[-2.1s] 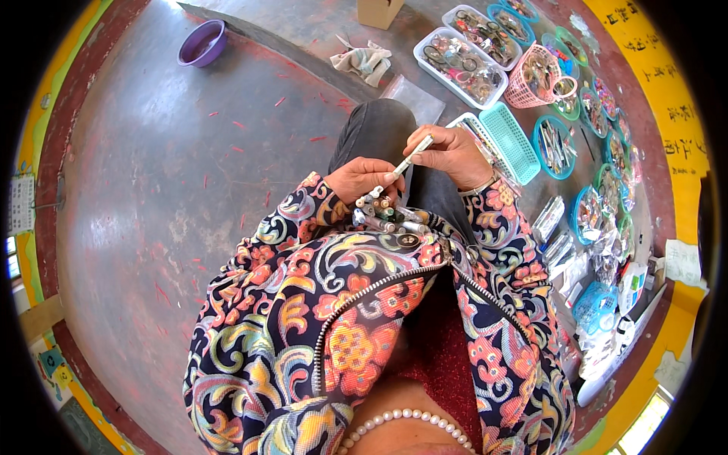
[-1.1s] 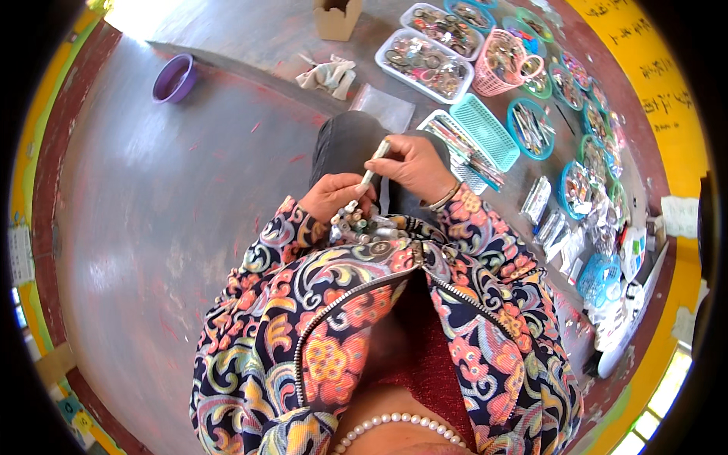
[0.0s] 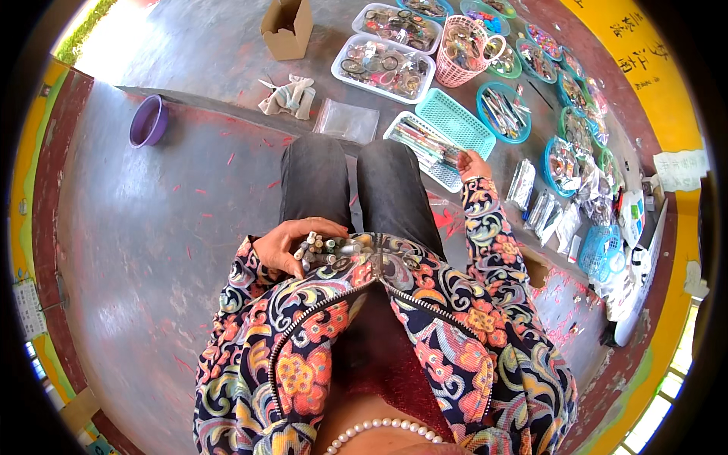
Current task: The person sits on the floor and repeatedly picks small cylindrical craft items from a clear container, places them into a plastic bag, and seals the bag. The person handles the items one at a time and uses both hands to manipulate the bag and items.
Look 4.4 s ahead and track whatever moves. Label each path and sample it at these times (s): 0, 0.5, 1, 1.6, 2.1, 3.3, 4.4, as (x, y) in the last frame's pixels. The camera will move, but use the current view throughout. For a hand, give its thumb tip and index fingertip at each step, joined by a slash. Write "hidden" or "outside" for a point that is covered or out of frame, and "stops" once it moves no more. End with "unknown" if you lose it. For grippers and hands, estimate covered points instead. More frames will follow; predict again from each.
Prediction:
bundle of pens: (321, 247) (313, 244) (308, 224) (290, 206) (275, 207) stops
clear plastic zip bag: hidden hidden (330, 245) (315, 236) (305, 237) (310, 228) (308, 231)
white pen: (444, 151) (413, 142) hidden hidden hidden hidden hidden
slim black pen: hidden hidden hidden hidden (300, 206) (391, 131) hidden
left hand: (296, 276)/(340, 235) (300, 267)/(335, 237) (314, 255)/(323, 210) (319, 243)/(278, 174) (298, 222)/(276, 175) stops
right hand: (469, 147)/(466, 149) (437, 137)/(432, 141) (346, 241)/(335, 223) (309, 215)/(314, 201) (312, 214)/(308, 203) (439, 130)/(429, 125) (357, 165)/(354, 160)

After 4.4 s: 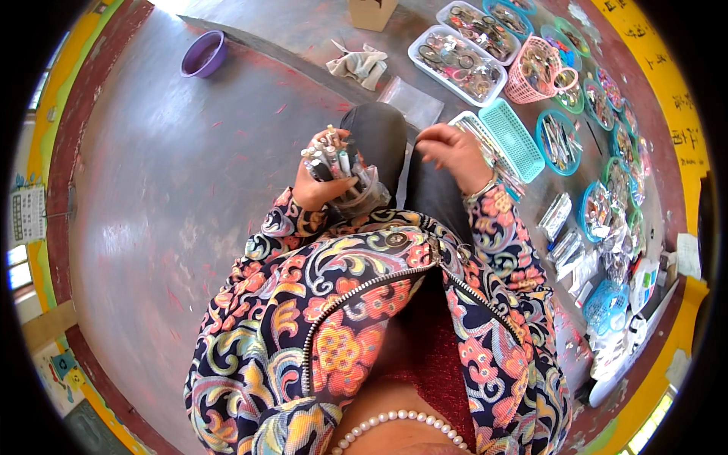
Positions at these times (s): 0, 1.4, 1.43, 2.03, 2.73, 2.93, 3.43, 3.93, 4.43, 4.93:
thin pale pen: hidden (509, 139) (513, 141) (485, 148) hidden hidden hidden hidden hidden hidden
dark pen with gold trim: hidden hidden hidden hidden (364, 159) (366, 170) (427, 133) (430, 120) (508, 139) (481, 140)
left hand: (354, 181)/(346, 132) (354, 175)/(346, 135) (353, 175)/(347, 135) (355, 177)/(349, 137) (360, 177)/(355, 145) (357, 176)/(352, 147) (354, 172)/(348, 147) (353, 174)/(348, 148) (349, 165)/(343, 140) (354, 172)/(349, 144)
right hand: (428, 145)/(425, 139) (525, 154)/(521, 154) (523, 160)/(520, 161) (497, 153)/(494, 153) (369, 165)/(367, 154) (378, 161)/(374, 151) (468, 131)/(461, 120) (474, 137)/(471, 120) (524, 155)/(521, 156) (503, 152)/(500, 153)

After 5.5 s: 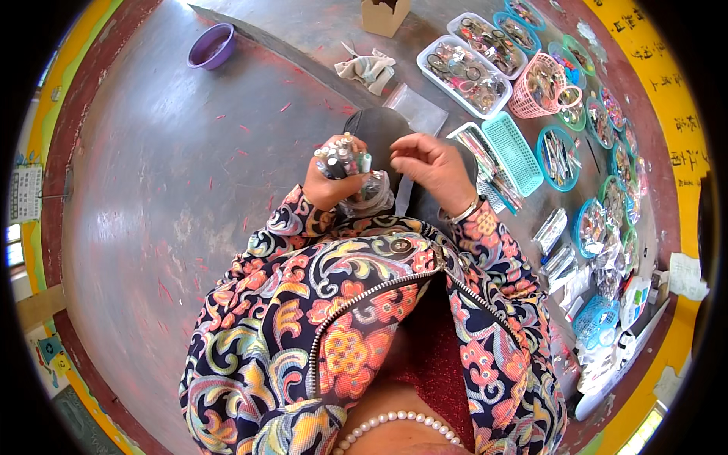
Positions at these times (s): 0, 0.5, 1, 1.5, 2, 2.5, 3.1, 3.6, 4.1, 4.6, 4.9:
mint green pen: (365, 163) (403, 161) (458, 144) (483, 151) (492, 146) (496, 147) (529, 155) (529, 155) (483, 179) hidden hidden
right hand: (400, 159)/(398, 148) (427, 150)/(428, 141) (503, 143)/(498, 138) (520, 152)/(515, 142) (523, 156)/(503, 139) (542, 160)/(518, 142) (564, 166)/(559, 150) (557, 164)/(547, 152) (501, 182)/(498, 183) (485, 157)/(479, 156) (410, 160)/(405, 153)

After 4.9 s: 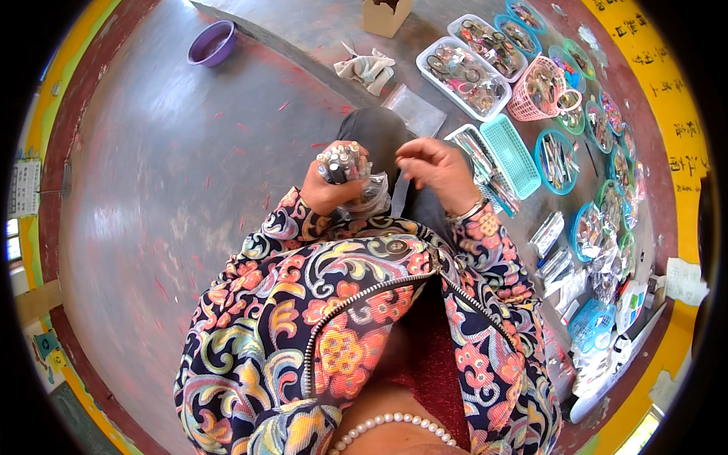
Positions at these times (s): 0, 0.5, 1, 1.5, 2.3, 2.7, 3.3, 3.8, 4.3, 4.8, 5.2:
clear pen with orange grip: hidden (387, 166) (469, 146) (524, 169) hidden hidden hidden hidden hidden hidden hidden
clear pen with yellow grip: hidden hidden hidden hidden hidden hidden (436, 147) (462, 142) (483, 185) (469, 172) hidden
left hand: (365, 184)/(363, 154) (366, 188)/(364, 156) (363, 183)/(361, 159) (363, 181)/(362, 160) (361, 179)/(359, 161) (367, 186)/(364, 166) (365, 183)/(362, 166) (363, 182)/(359, 170) (361, 181)/(355, 165) (360, 181)/(356, 167) (363, 178)/(360, 156)
right hand: (408, 162)/(404, 155) (397, 162)/(397, 152) (497, 140)/(489, 131) (538, 176)/(535, 176) (492, 162)/(488, 161) (388, 168)/(388, 155) (482, 135)/(474, 129) (500, 141)/(492, 136) (499, 187)/(494, 189) (480, 182)/(477, 180) (491, 162)/(488, 158)

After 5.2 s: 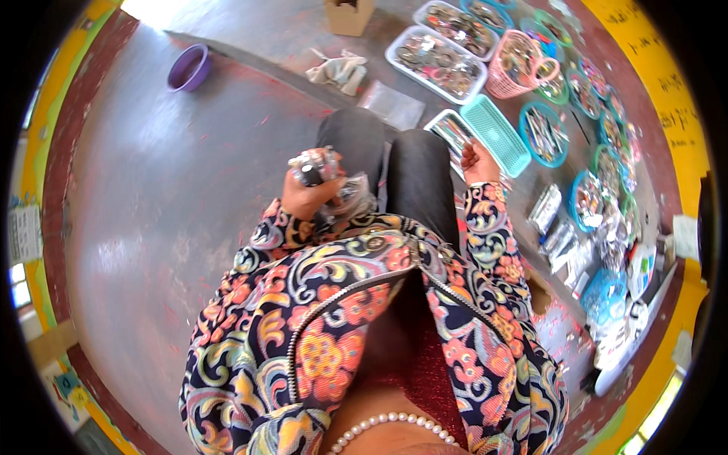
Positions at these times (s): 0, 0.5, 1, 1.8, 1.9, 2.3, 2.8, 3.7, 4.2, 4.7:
bundle of pens: (315, 169) (327, 171) (317, 172) (315, 172) (316, 172) (306, 165) (332, 167) (350, 123) (317, 130) (319, 157)
clear plastic zip bag: (350, 198) (354, 200) (350, 199) (348, 201) (348, 200) (354, 183) (376, 195) (406, 144) (407, 150) (419, 132)
clear pen with blue-grey grip: hidden (353, 168) (419, 136) (433, 131) (441, 130) (509, 156) hidden hidden hidden hidden
left hand: (340, 179)/(334, 159) (350, 189)/(342, 170) (344, 185)/(335, 172) (344, 183)/(335, 172) (344, 184)/(334, 172) (334, 160)/(321, 149) (356, 170)/(349, 156) (358, 110)/(356, 100) (309, 102)/(308, 106) (325, 134)/(323, 127)
right hand: (474, 143)/(470, 140) (356, 171)/(352, 159) (463, 116)/(453, 119) (470, 121)/(458, 119) (481, 121)/(469, 119) (537, 168)/(530, 169) (500, 198)/(493, 197) (433, 162)/(427, 158) (451, 158)/(450, 156) (448, 147)/(446, 140)

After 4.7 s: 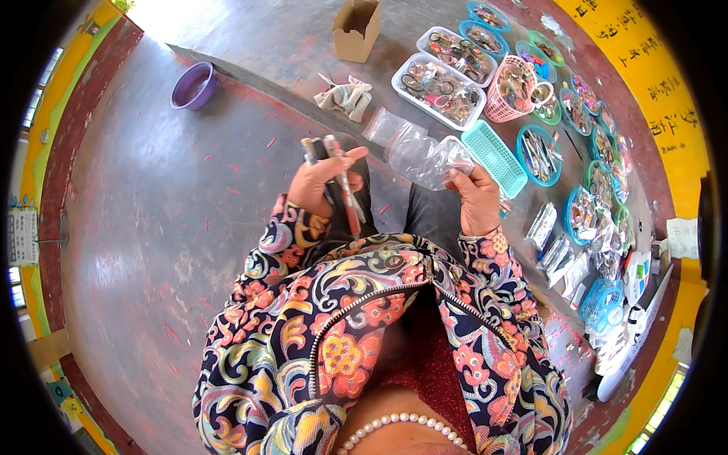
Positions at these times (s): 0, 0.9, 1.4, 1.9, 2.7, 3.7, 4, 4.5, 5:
bundle of pens: (338, 180) (363, 182) (328, 171) (332, 171) (351, 157) (346, 157) (343, 158) (327, 153) (359, 158)
clear plastic zip bag: (428, 158) (413, 174) (398, 157) (403, 162) (418, 158) (400, 163) (397, 148) (406, 172) (410, 174)
left hand: (344, 158)/(341, 152) (381, 178)/(386, 171) (339, 155)/(338, 142) (343, 156)/(350, 145) (379, 157)/(381, 132) (364, 152)/(366, 134) (354, 142)/(358, 126) (345, 141)/(345, 121) (380, 169)/(390, 148)
right hand: (454, 172)/(452, 165) (440, 175)/(441, 172) (470, 168)/(471, 162) (445, 172)/(456, 153) (434, 143)/(433, 140) (444, 148)/(445, 149) (443, 156)/(440, 132) (434, 158)/(432, 152) (424, 166)/(422, 158)

